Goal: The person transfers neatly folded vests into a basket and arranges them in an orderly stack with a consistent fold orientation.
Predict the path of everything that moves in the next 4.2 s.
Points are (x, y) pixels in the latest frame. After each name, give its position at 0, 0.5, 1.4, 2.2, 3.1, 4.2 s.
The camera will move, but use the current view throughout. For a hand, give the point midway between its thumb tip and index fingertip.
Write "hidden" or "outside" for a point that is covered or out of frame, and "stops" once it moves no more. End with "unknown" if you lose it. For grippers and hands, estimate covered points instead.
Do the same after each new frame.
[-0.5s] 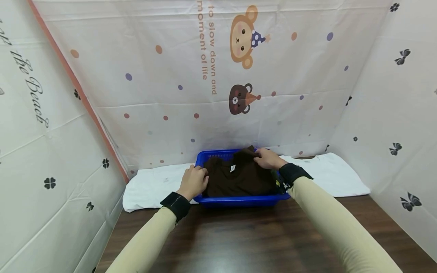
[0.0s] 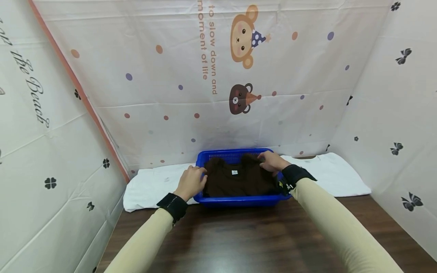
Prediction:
white folded vest: (330, 174) (330, 174) (330, 174) (330, 174) (327, 174) (335, 191)
left hand: (207, 175) (206, 176) (189, 174) (175, 187) (175, 188) (178, 192)
right hand: (261, 162) (266, 158) (294, 160) (308, 175) (308, 182) (315, 203)

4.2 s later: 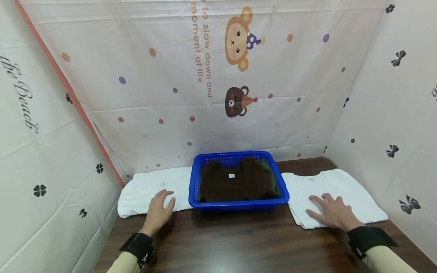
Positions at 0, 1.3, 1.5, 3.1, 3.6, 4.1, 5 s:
white folded vest: (333, 194) (345, 230) (345, 230) (316, 245) (293, 248) (270, 250) (222, 253)
left hand: (173, 197) (169, 198) (167, 199) (178, 221) (180, 227) (179, 231) (178, 247)
right hand: (313, 207) (329, 246) (335, 239) (344, 224) (319, 227) unknown

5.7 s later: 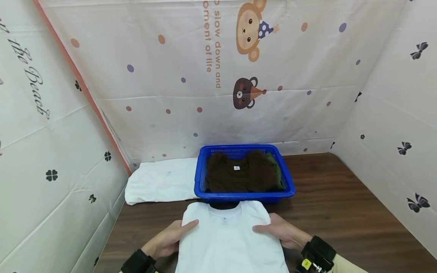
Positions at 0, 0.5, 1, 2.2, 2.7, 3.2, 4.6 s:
white folded vest: (229, 243) (230, 244) (231, 243) (236, 239) (241, 229) (244, 220) (245, 184)
left hand: (199, 225) (202, 230) (203, 224) (202, 211) (205, 202) (209, 194) (206, 164)
right hand: (254, 228) (248, 229) (257, 226) (277, 233) (283, 221) (288, 219) (286, 179)

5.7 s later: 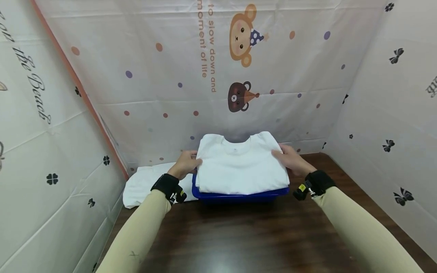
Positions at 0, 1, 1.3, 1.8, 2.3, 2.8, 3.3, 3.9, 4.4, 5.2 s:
left hand: (202, 156) (205, 168) (204, 168) (204, 173) (204, 174) (205, 175) (205, 174) (179, 179) (170, 186) (181, 189)
right hand: (273, 148) (264, 147) (265, 150) (267, 153) (270, 157) (272, 163) (273, 162) (292, 171) (290, 178) (289, 184)

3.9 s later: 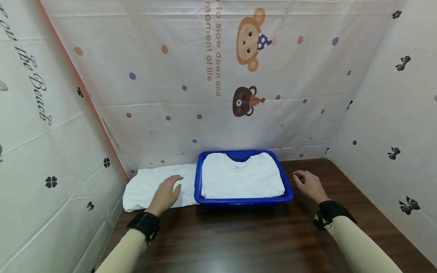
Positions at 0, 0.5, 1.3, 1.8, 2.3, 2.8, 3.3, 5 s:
white folded vest: (158, 185) (158, 185) (158, 185) (158, 185) (163, 186) (161, 190) (159, 200) hidden
left hand: (181, 183) (172, 190) (183, 194) (179, 192) (178, 192) (178, 198) (175, 209) unknown
right hand: (296, 177) (293, 184) (293, 190) (293, 192) (295, 193) (294, 193) (295, 193) (299, 191)

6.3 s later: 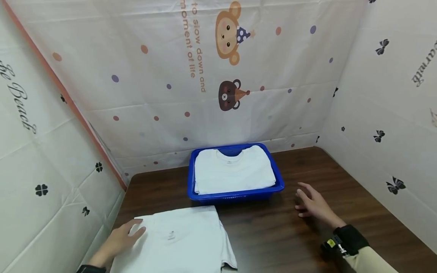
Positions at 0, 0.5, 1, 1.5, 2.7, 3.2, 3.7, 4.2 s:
white folded vest: (172, 243) (209, 245) (241, 244) (260, 242) (246, 241) (240, 239) (237, 232) (226, 228)
left hand: (142, 227) (171, 233) (196, 229) (213, 223) (207, 222) (204, 222) (203, 221) (210, 212)
right hand: (302, 188) (303, 198) (306, 205) (305, 209) (268, 220) (259, 221) (242, 204) (217, 196)

